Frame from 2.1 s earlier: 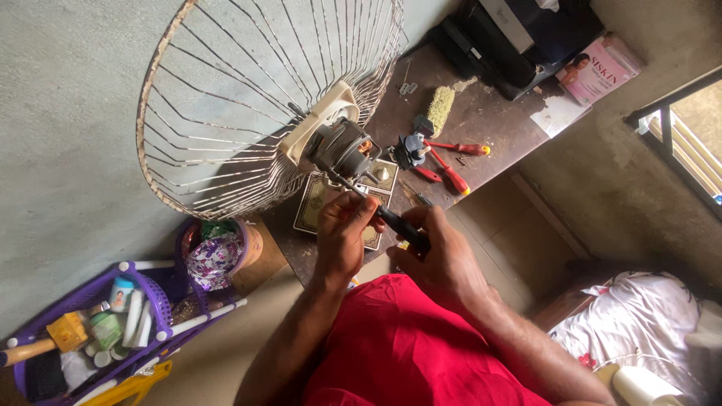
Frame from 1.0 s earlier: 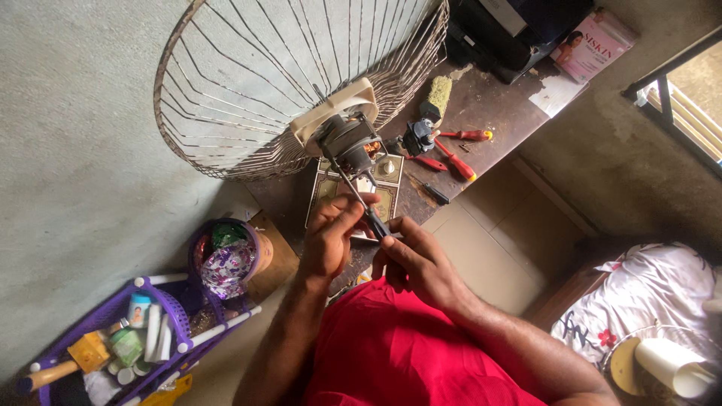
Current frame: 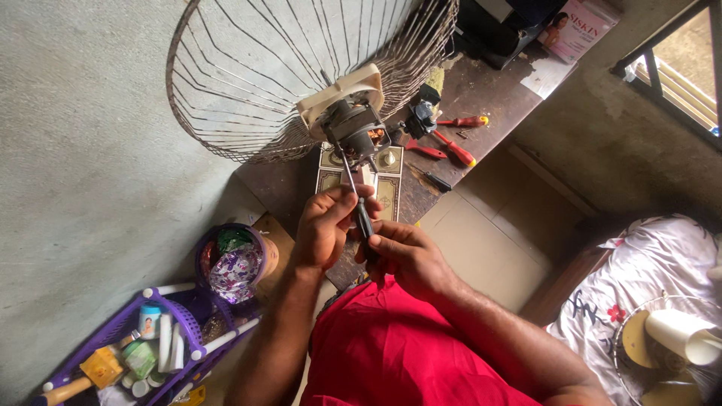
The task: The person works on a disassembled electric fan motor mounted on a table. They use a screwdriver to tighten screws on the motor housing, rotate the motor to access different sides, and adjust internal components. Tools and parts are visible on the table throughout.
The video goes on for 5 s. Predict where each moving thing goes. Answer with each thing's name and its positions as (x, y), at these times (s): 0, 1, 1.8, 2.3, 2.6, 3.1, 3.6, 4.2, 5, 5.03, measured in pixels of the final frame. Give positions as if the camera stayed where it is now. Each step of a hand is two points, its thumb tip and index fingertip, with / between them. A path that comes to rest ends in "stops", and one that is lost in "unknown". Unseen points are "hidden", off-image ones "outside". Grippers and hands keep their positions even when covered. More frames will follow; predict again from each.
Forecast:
right hand: (376, 238)/(365, 242) (361, 252)/(360, 241) (376, 228)/(360, 242) (373, 230)/(359, 237) (365, 232)/(364, 236) (361, 238)/(368, 238) (369, 237)/(358, 238) (371, 228)/(363, 241) stops

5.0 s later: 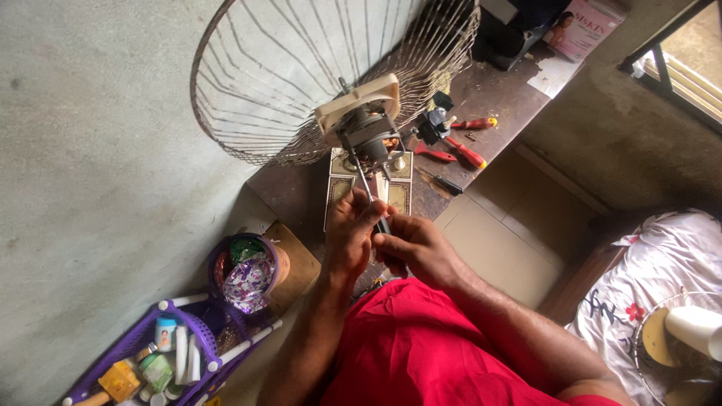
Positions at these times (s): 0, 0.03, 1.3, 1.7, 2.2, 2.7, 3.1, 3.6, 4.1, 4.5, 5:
black-handled screwdriver: (373, 208) (374, 207) (375, 208) (375, 211) (372, 209) (369, 209) (366, 210) (371, 208) (374, 200) (400, 194) (418, 175)
left hand: (372, 202)/(373, 206) (370, 200)/(374, 206) (358, 214)/(378, 209) (369, 206)/(371, 208) (375, 204)/(376, 212) (367, 201)/(368, 204) (360, 200)/(370, 206) (338, 188)/(332, 168) (345, 173)/(332, 134) (365, 177)/(350, 149) (373, 167)/(349, 145)
right hand: (379, 236)/(373, 241) (381, 233)/(372, 241) (391, 230)/(365, 251) (383, 241)/(372, 248) (376, 242)/(368, 247) (375, 236)/(368, 244) (385, 228)/(370, 241) (391, 225)/(364, 235) (384, 208)/(377, 221) (400, 211)/(408, 201) (414, 190)/(431, 182)

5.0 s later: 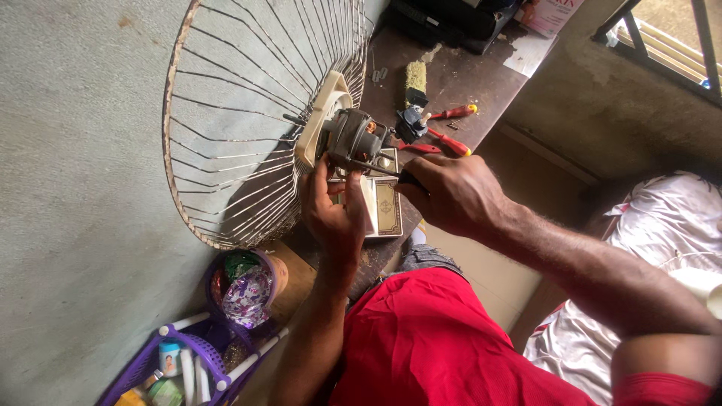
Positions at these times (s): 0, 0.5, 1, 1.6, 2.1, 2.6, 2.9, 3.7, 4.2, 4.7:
black-handled screwdriver: (402, 176) (393, 188) (390, 189) (468, 212) (466, 208) (500, 183) (494, 166) (478, 132) (458, 120) (457, 126)
left hand: (355, 172)/(329, 153) (357, 175)/(326, 155) (354, 175)/(324, 153) (366, 215)/(358, 209) (412, 236)/(407, 227) (458, 202)/(448, 193) (462, 184)/(451, 178) (461, 134)/(450, 131) (444, 129)/(440, 131) (450, 125)/(447, 127)
right hand: (399, 192)/(415, 181) (400, 181)/(399, 208) (397, 182)/(394, 209) (467, 215)/(457, 227) (468, 209)/(456, 209) (489, 192)/(489, 195) (482, 173)/(481, 176) (462, 136)/(469, 134) (440, 117)/(432, 108) (441, 122)/(444, 120)

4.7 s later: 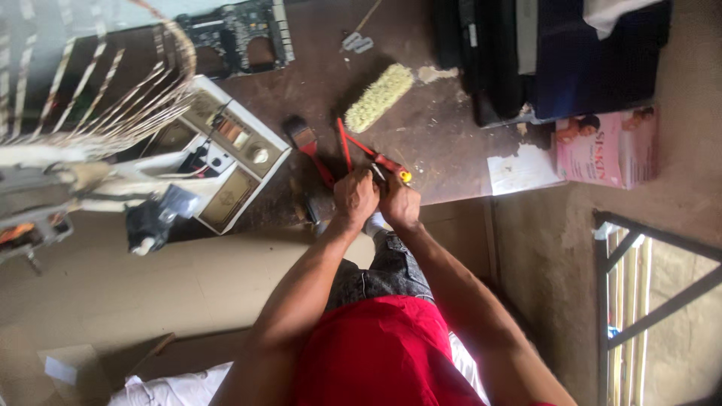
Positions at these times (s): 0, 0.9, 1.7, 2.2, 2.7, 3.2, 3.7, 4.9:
black-handled screwdriver: (380, 178) (293, 237) (267, 217) (170, 219) (169, 200) (170, 192) (162, 180) (191, 228)
table fan with exposed motor and wire guard: (28, 205) (28, 205) (28, 205) (9, 182) (16, 172) (37, 157) (46, 150) (79, 132)
small metal screw: hidden (273, 241) (230, 213) (129, 203) (117, 162) (124, 161) (117, 158) hidden
small metal screw: hidden (223, 253) hidden hidden (13, 240) (34, 232) (30, 233) hidden
left hand: (380, 168)/(376, 167) (219, 254)/(230, 259) (155, 232)/(165, 236) (94, 216)/outside (79, 214)/outside (103, 206)/outside (101, 207)/outside (179, 200)/(197, 199)
right hand: (368, 161)/(378, 159) (270, 242)/(264, 229) (235, 219)/(241, 216) (156, 218)/(149, 209) (134, 191)/(133, 176) (143, 182)/(140, 169) (129, 168)/(134, 156) (185, 257)/(196, 228)

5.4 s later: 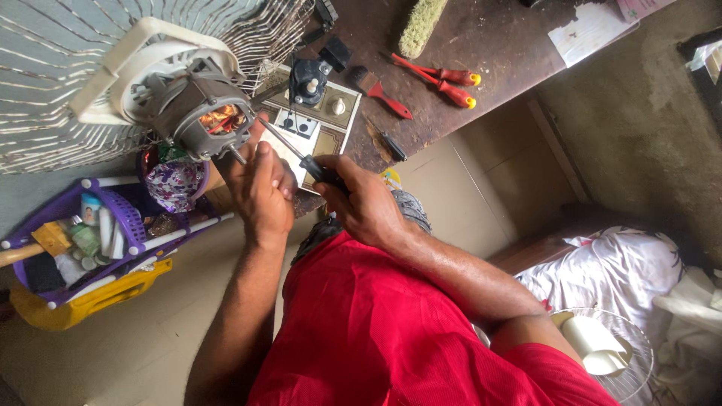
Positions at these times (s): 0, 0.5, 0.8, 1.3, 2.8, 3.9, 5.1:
black-handled screwdriver: (307, 164) (306, 163) (306, 162) (307, 159) (314, 145) (304, 169) (331, 152)
table fan with exposed motor and wire guard: (199, 111) (199, 109) (198, 109) (201, 107) (206, 111) (202, 116) (249, 96)
left hand: (263, 143)/(269, 118) (261, 132)/(276, 115) (265, 131)/(273, 112) (266, 129)/(275, 108) (192, 165)/(264, 126) (175, 154)/(256, 143) (227, 130)/(289, 129)
right hand: (319, 188)/(318, 163) (319, 183)/(313, 164) (321, 180)/(312, 166) (332, 166)/(311, 170) (339, 158)/(344, 165) (308, 183)/(314, 183) (327, 156)/(334, 153)

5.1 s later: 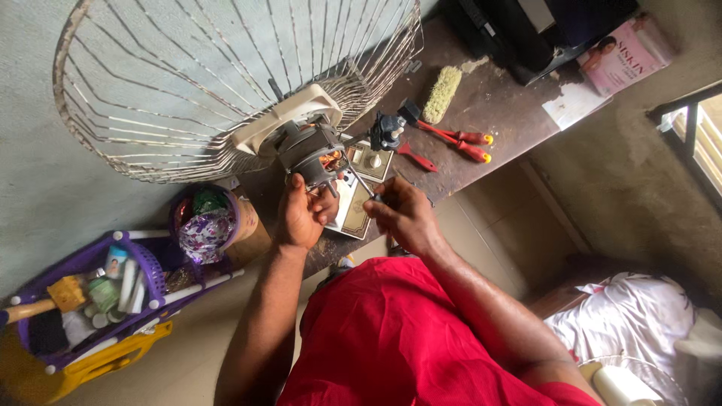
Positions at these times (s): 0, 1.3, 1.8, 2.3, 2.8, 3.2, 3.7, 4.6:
black-handled screwdriver: (373, 197) (353, 210) (356, 215) (361, 214) (369, 197) (385, 167) (382, 170) (392, 164)
table fan with exposed motor and wire guard: (307, 149) (297, 156) (289, 160) (284, 165) (287, 161) (295, 154) (293, 155) (299, 151)
left hand: (291, 176)/(338, 177) (274, 179)/(319, 178) (321, 211)/(336, 194) (335, 189)/(340, 185) (338, 178)/(347, 171) (331, 187)/(346, 155) (325, 187)/(339, 162) (323, 187)/(339, 164)
right hand: (371, 200)/(374, 199) (351, 205)/(347, 212) (356, 193)/(345, 197) (358, 198)/(354, 196) (394, 230)/(388, 209) (424, 180)/(414, 165) (406, 182)/(414, 174) (415, 177)/(425, 165)

